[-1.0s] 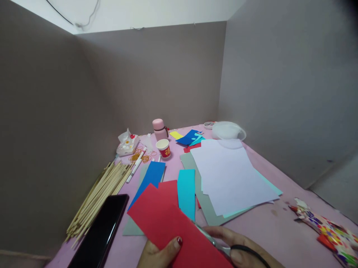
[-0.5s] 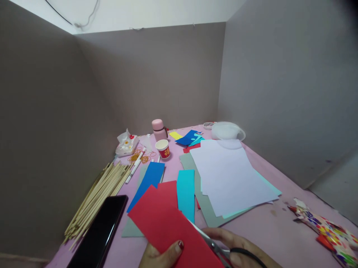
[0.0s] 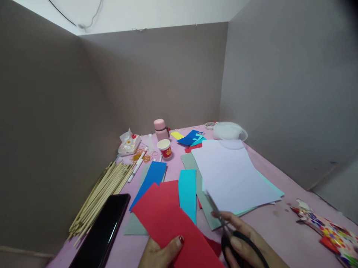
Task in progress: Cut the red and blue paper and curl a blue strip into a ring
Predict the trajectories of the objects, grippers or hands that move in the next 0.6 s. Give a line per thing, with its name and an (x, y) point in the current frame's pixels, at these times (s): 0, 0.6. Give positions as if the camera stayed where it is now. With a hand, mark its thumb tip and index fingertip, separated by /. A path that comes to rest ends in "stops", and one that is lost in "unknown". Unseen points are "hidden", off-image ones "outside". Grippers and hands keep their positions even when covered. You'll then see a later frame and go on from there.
left hand: (182, 236)/(182, 216) (182, 230)/(177, 210)

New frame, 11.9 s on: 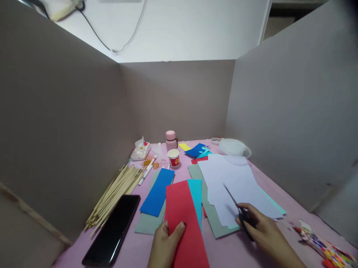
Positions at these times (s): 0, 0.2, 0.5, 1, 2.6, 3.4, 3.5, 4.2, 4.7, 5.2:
black-handled scissors: (241, 211) (233, 213) (234, 215) (233, 215) (231, 216) (218, 215) (225, 212) (236, 195) stops
red paper strip: (186, 225) (183, 228) (188, 230) (180, 228) hidden (170, 201) (168, 203) (164, 212) (165, 211) (168, 213)
red paper strip: hidden (170, 200) (170, 200) (184, 192) hidden hidden hidden (175, 196) (176, 202) hidden
turquoise paper strip: (196, 199) (196, 199) (196, 199) (196, 199) hidden (170, 171) (168, 172) (178, 216) (180, 217) (168, 177)
blue paper strip: (158, 191) (158, 191) (158, 191) (158, 191) hidden (183, 186) (180, 186) (179, 188) (183, 189) (178, 188)
grey-green paper strip: (148, 223) (148, 223) (148, 223) (148, 223) hidden (183, 198) (182, 199) (154, 185) (159, 250) (180, 245)
left hand: (186, 219)/(187, 219) (182, 221)/(177, 212) (182, 227)/(176, 212) (173, 224)/(160, 201) unknown
right hand: (238, 218)/(235, 209) (230, 220)/(229, 213) (234, 221)/(231, 214) (234, 225)/(228, 215) (231, 226)/(227, 214) (229, 233)/(214, 208) (232, 222)/(222, 202) (214, 205)/(211, 203) (197, 218)/(193, 216) (176, 202)/(182, 196)

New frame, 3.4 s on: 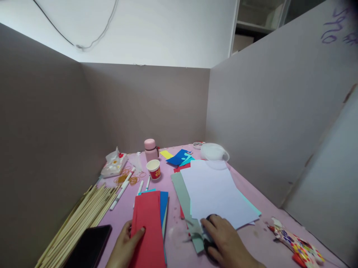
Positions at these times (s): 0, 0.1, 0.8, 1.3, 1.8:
black-handled scissors: (204, 235) (210, 231) (219, 209) stops
red paper strip: (149, 229) (147, 232) (142, 245) (144, 243) (147, 246)
turquoise paper strip: (149, 191) (146, 192) (158, 249) (162, 249) (147, 199)
blue paper strip: (164, 207) (161, 208) (160, 211) (164, 210) (158, 212)
grey-green paper strip: (165, 222) (163, 224) (129, 213) outside outside
left hand: (147, 225)/(143, 220) (144, 226)/(141, 222) (134, 228)/(136, 233) (132, 229)/(132, 225) unknown
right hand: (216, 253)/(199, 225) (217, 240)/(207, 216) (199, 225)/(195, 221) (180, 247)/(177, 243) (155, 231)/(164, 219)

